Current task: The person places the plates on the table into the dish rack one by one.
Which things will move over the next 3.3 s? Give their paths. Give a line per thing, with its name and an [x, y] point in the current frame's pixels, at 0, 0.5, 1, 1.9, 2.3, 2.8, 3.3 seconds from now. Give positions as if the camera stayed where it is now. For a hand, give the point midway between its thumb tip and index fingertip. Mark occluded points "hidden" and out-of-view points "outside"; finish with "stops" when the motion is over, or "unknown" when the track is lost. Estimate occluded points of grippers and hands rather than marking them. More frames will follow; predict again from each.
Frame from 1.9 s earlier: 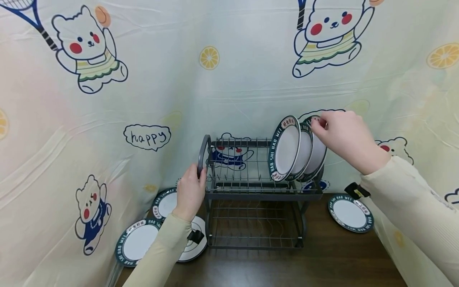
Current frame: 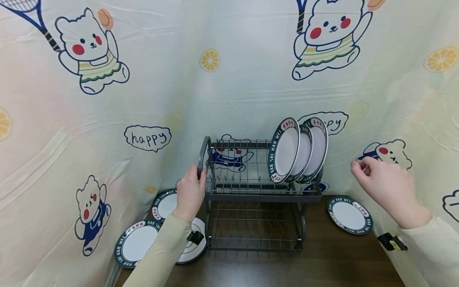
right hand: [353, 171] [356, 183] [361, 191] [365, 202] [366, 206] [364, 210] [363, 214]

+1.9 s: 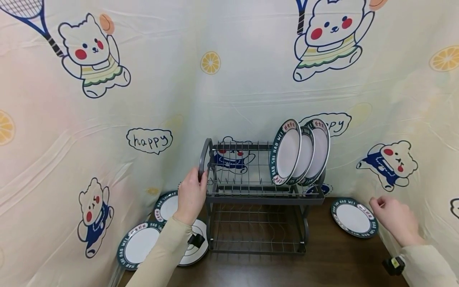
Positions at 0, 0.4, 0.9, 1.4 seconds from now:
right hand: [369, 205] [370, 209] [369, 213] [367, 217]

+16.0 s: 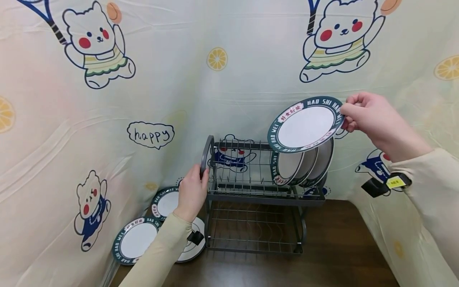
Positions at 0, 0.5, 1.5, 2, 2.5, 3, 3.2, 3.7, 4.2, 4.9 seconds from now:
small white plate with green lettered rim: [306, 124] [293, 131] [280, 147] [276, 154] stops
right hand: [335, 108] [311, 106] [285, 121] [278, 129] [276, 131] [276, 131] [278, 131] [281, 132] [281, 132] [297, 132]

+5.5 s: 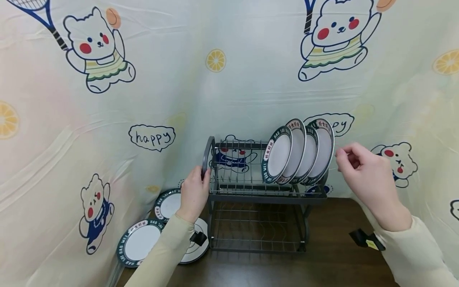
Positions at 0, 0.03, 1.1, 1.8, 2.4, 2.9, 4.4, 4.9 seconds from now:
left hand: [202, 174] [202, 174] [202, 174] [200, 174] [180, 193] [173, 220] [165, 261] [166, 259]
right hand: [331, 156] [332, 158] [322, 182] stops

